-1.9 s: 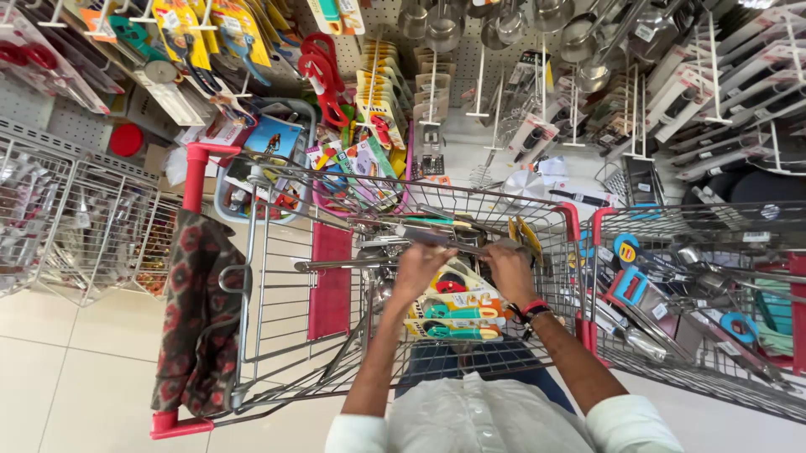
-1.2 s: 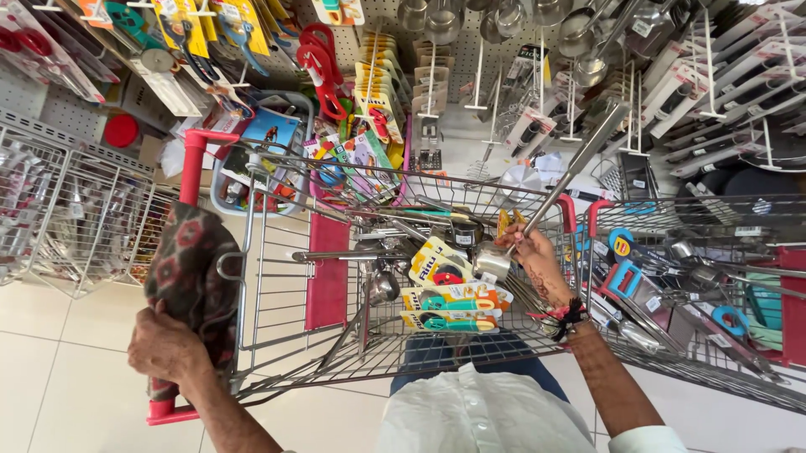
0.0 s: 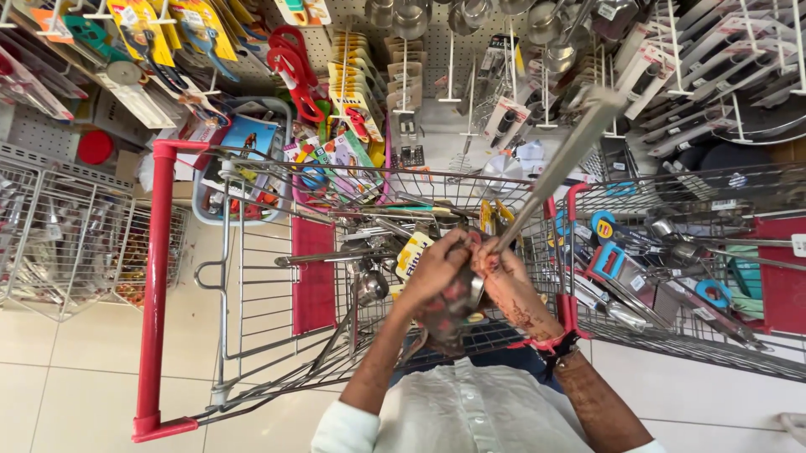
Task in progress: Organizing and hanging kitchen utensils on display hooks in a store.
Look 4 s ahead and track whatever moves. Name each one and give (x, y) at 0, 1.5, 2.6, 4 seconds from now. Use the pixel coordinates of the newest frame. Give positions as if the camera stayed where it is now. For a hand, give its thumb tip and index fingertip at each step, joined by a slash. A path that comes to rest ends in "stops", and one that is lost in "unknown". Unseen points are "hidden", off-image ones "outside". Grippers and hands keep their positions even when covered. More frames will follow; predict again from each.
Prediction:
dark cloth with red pattern: (450, 306) (446, 232) (482, 306) (467, 237)
large long-handled steel measuring ladle: (535, 205) (564, 184) (557, 243) (579, 221)
left hand: (467, 250)/(471, 246) (497, 317)/(489, 268) (499, 286)/(489, 243) (508, 291)/(466, 237)
right hand: (491, 258)/(484, 266) (500, 236)/(477, 218) (494, 259)/(479, 220) (513, 241)/(495, 237)

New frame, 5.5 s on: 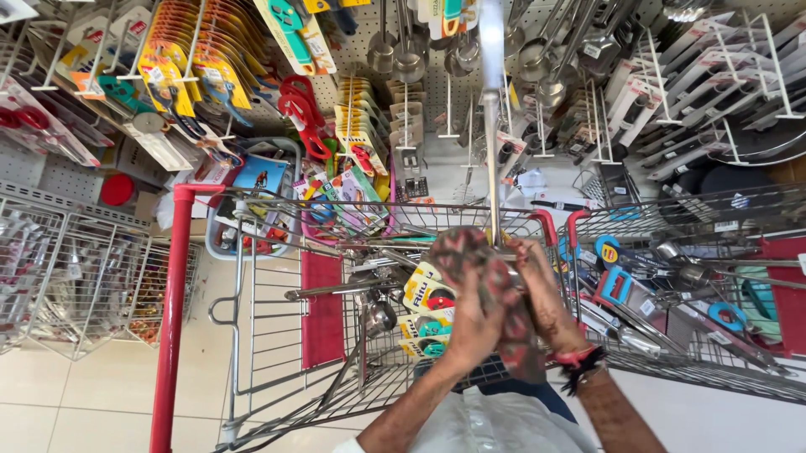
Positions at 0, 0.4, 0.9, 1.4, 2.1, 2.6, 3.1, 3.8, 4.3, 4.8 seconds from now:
dark cloth with red pattern: (485, 289) (451, 271) (486, 288) (456, 282) (450, 279) (470, 320) (465, 264) (488, 340) (451, 282) (481, 242)
large long-handled steel measuring ladle: (492, 164) (422, 180) (458, 152) (401, 193) (411, 183) (535, 166) (456, 157) (443, 176) (515, 170) (460, 204)
left hand: (505, 299)/(489, 261) (486, 296)/(485, 279) (499, 316)/(490, 260) (490, 326)/(498, 307) (496, 336)/(488, 313) (453, 332)/(460, 280) (491, 305)/(498, 288) (482, 314)/(490, 279) (488, 313)/(465, 239) (499, 214)/(485, 192)
right hand: (523, 252)/(506, 246) (493, 251)/(487, 248) (502, 248)/(495, 235) (493, 274)/(487, 252) (500, 270)/(493, 256) (563, 233)/(534, 227) (519, 258)/(506, 250) (521, 265)/(501, 253) (554, 254)/(534, 254) (516, 275)/(496, 280)

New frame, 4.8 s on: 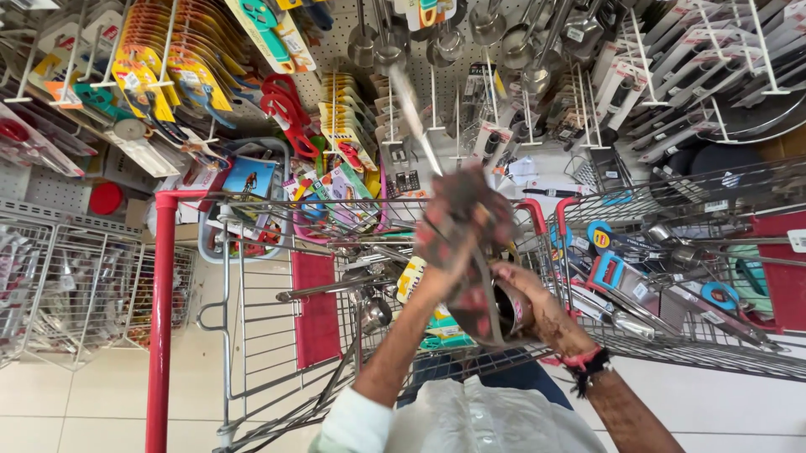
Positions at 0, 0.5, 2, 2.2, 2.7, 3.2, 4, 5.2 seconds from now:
dark cloth with red pattern: (469, 239) (396, 200) (438, 219) (434, 205) (411, 217) (452, 226) (471, 292) (449, 294)
large long-handled steel measuring ladle: (447, 201) (453, 278) (458, 265) (465, 261) (457, 263) (458, 260) (474, 182) (423, 213)
left hand: (484, 210)/(470, 189) (378, 154)/(361, 145) (433, 198)/(439, 193) (439, 188)/(436, 181) (432, 222)/(425, 204) (441, 203)/(449, 200) (520, 323)/(496, 275) (476, 325)/(474, 302)
right hand: (506, 269)/(487, 275) (492, 317)/(488, 310) (524, 309)/(503, 314) (534, 314)/(515, 317) (497, 316)/(508, 296) (516, 306)/(499, 305) (514, 263)/(496, 261) (489, 280)/(483, 272)

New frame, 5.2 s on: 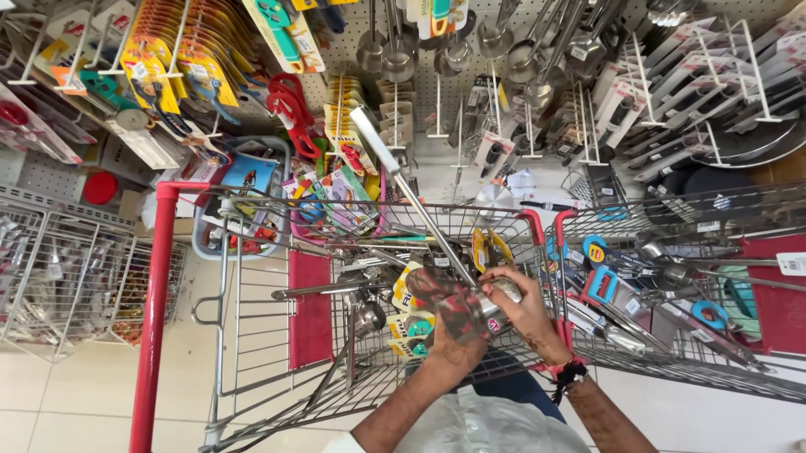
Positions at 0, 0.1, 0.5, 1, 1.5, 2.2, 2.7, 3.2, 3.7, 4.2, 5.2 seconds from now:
dark cloth with red pattern: (447, 302) (451, 309) (464, 335) (458, 336) (456, 350) (475, 337) (476, 357) (468, 349) (433, 333) hidden hidden
large long-handled steel measuring ladle: (426, 220) (427, 224) (441, 210) (416, 239) (409, 236) (521, 189) (548, 202) (531, 190) (470, 193) (465, 175) outside
left hand: (472, 334)/(472, 311) (479, 331)/(477, 316) (470, 343)/(475, 322) (485, 343)/(483, 328) (461, 348)/(470, 341) (429, 275)/(463, 279) (449, 282)/(486, 291) (442, 271)/(454, 277) (448, 281)/(469, 266) (446, 259)/(457, 235) (519, 15)/outside
right hand: (488, 290)/(483, 281) (487, 293)/(482, 284) (490, 273)/(479, 274) (478, 295)/(480, 283) (471, 295)/(471, 281) (524, 275)/(499, 265) (535, 278)/(511, 269) (513, 278)/(500, 270) (486, 282)/(474, 275) (481, 249)/(467, 241) outside

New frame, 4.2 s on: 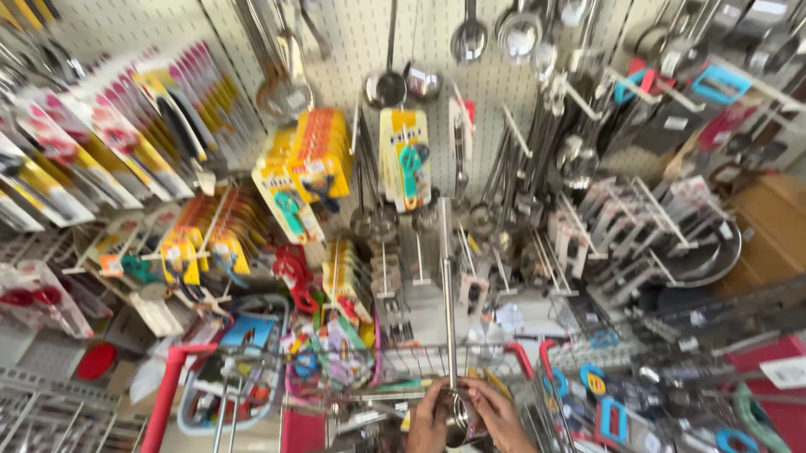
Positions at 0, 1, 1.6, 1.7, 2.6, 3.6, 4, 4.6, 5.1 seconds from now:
large long-handled steel measuring ladle: (450, 321) (485, 113) (494, 66) (488, 78) (498, 62) (517, 50) (519, 39) (495, 31) (493, 30)
left hand: (444, 407)/(450, 380) (465, 210)/(473, 184) (472, 175)/(485, 146) (470, 176)/(482, 145) (474, 172)/(483, 150) (506, 148)/(500, 133) (522, 146)/(520, 147) outside outside
right hand: (475, 391)/(461, 385) (488, 173)/(493, 140) outside outside outside outside outside outside outside

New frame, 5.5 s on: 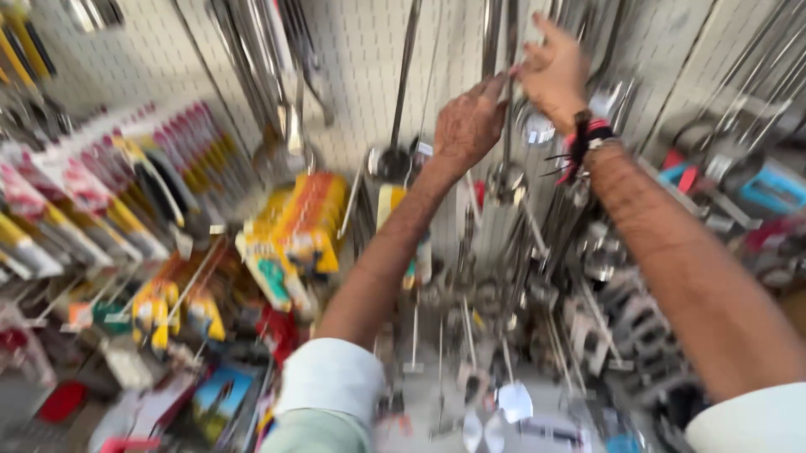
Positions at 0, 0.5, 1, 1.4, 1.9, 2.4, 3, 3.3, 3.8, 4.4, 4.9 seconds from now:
left hand: (502, 105)/(502, 78) (419, 398)/(434, 377) outside outside outside outside outside outside outside outside outside
right hand: (519, 65)/(538, 13) (499, 303)/(502, 302) outside outside outside outside outside outside outside outside outside

